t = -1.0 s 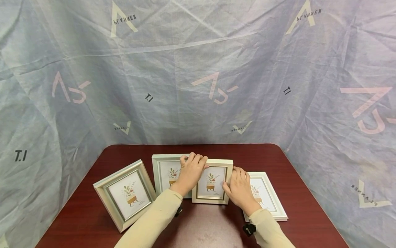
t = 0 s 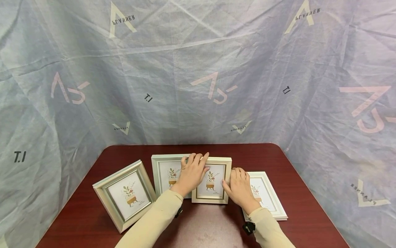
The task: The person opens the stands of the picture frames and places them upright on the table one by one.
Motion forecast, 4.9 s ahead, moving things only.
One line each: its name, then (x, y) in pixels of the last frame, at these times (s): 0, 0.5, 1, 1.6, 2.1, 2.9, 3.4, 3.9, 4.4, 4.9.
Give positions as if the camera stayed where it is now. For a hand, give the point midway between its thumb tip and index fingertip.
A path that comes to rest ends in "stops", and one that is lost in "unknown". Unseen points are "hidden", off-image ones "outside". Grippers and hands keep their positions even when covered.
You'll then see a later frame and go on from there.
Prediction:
left hand: (210, 161) (209, 162) (210, 162) (221, 170) (228, 183) (232, 203) (232, 208) stops
right hand: (228, 177) (228, 177) (229, 178) (242, 179) (256, 177) (265, 178) (268, 180) (269, 182) (270, 179) (269, 176)

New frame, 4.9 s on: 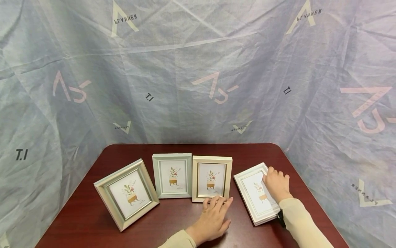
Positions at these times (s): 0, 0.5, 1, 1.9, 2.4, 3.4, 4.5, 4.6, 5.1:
white picture frame: (261, 193) (262, 192) (267, 182) (277, 172) (278, 172) (269, 171) (257, 178) stops
left hand: (232, 210) (232, 211) (232, 212) (233, 214) (232, 211) (231, 210) (228, 201) (227, 198) (225, 191)
right hand: (269, 176) (267, 173) (272, 162) (271, 150) (269, 155) (269, 161) (269, 171) (269, 172) (271, 175)

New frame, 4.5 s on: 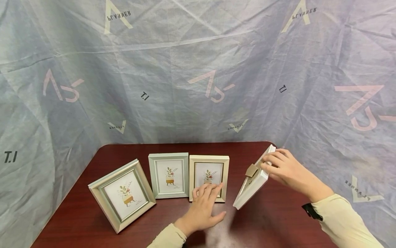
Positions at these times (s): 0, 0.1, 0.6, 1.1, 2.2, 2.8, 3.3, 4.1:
white picture frame: (255, 177) (254, 178) (253, 180) (250, 184) (246, 187) (248, 192) (249, 196) (249, 199)
left hand: (226, 200) (225, 197) (222, 190) (220, 185) (234, 174) (238, 180) (238, 184) (230, 181)
right hand: (266, 169) (266, 170) (268, 173) (263, 176) (258, 177) (260, 180) (259, 187) (256, 187)

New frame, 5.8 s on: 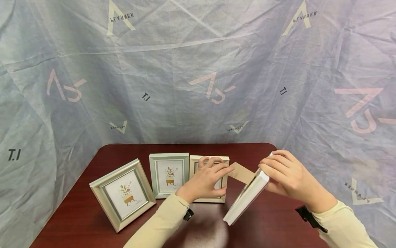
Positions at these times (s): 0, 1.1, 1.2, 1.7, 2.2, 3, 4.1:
white picture frame: (250, 189) (256, 175) (256, 175) (256, 175) (256, 177) (256, 185) (252, 196)
right hand: (261, 174) (271, 158) (272, 158) (273, 157) (273, 160) (276, 172) (273, 187)

